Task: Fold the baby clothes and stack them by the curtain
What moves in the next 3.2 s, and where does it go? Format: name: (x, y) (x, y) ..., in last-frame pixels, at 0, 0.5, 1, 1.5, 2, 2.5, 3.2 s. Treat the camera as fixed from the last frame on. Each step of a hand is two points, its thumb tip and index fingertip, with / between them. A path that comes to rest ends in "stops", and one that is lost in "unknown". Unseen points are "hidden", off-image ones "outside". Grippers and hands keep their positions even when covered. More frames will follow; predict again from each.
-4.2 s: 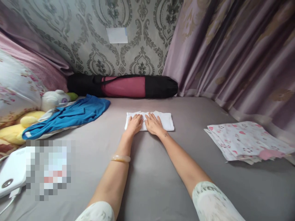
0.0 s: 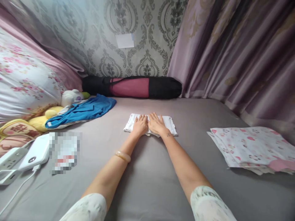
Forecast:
left hand: (147, 121)/(147, 116) (147, 121)/(144, 116) (146, 121)/(140, 115) (140, 119)/(136, 115) (138, 119)/(135, 115) (135, 120)/(136, 115) (127, 116)/(130, 112)
right hand: (150, 121)/(149, 115) (150, 121)/(150, 115) (153, 120)/(156, 115) (160, 118)/(164, 115) (162, 118)/(166, 115) (158, 121)/(160, 117) (149, 121)/(151, 116)

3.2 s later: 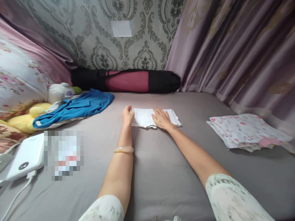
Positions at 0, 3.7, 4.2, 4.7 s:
left hand: (130, 111)/(132, 106) (130, 111)/(130, 106) (131, 111)/(131, 107) (140, 111)/(141, 108)
right hand: (153, 115)/(154, 110) (157, 115)/(158, 110) (163, 115)/(165, 110) (165, 115)/(168, 110)

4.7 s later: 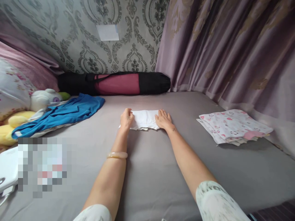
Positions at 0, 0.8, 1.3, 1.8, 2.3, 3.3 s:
left hand: (130, 113)/(132, 110) (146, 117)/(145, 113) (142, 117)/(139, 113) (136, 116)/(133, 114) (143, 117)/(139, 113) (136, 115)/(134, 115)
right hand: (156, 115)/(160, 111) (149, 117)/(147, 112) (153, 115)/(155, 111) (155, 115)/(157, 110) (147, 117)/(148, 111) (155, 114)/(156, 110)

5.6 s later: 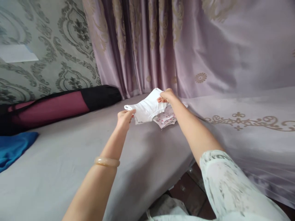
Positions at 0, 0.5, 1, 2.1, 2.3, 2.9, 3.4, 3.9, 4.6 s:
white baby garment: (147, 109) (170, 103) (174, 103) (170, 104) (169, 105) (142, 111) stops
left hand: (136, 111)/(133, 114) (158, 108)/(155, 111) (160, 111)/(156, 113) (158, 115)/(156, 118) (151, 118)/(150, 119) (113, 127)/(112, 128) (109, 129)/(107, 129) (104, 127)/(104, 129) (94, 131)/(94, 130)
right hand: (159, 97)/(158, 98) (177, 93)/(178, 93) unknown

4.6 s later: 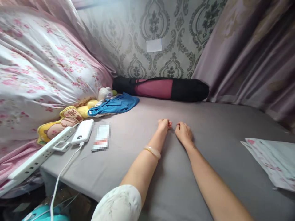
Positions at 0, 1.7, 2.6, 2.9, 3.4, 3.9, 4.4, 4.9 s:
blue Pepsi baby T-shirt: (115, 104) (122, 103) (152, 106) (172, 108) (174, 110) (188, 131) (185, 132) (181, 133)
left hand: (169, 120)/(170, 120) (114, 104)/(109, 106) (160, 89)/(161, 85) (182, 84)/(184, 77) (166, 79)/(168, 74) (168, 104)/(167, 107) (169, 119)/(165, 118) (163, 117)/(159, 120)
right hand: (179, 126)/(177, 125) (178, 126)/(177, 125) (175, 124)/(171, 123) (169, 120)/(173, 115) (184, 112)/(187, 113) (207, 119)/(206, 118) (205, 124)/(204, 124) (198, 127)/(201, 131)

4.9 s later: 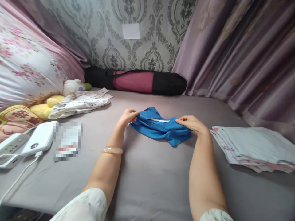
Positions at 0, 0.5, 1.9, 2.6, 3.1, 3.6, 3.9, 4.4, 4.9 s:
blue Pepsi baby T-shirt: (160, 127) (161, 128) (156, 111) (161, 107) (166, 90) (160, 93) (159, 96) (156, 94) (153, 102)
left hand: (142, 112)/(139, 115) (146, 120)/(144, 117) (122, 69)/(121, 70) (139, 41)/(136, 48) (139, 42)/(138, 48) unknown
right hand: (175, 120)/(178, 123) (177, 119)/(179, 123) (202, 96)/(198, 94) (204, 52)/(202, 56) (205, 51)/(202, 56) (203, 52)/(198, 54) (200, 61)/(198, 64) (222, 48)/(211, 44) unknown

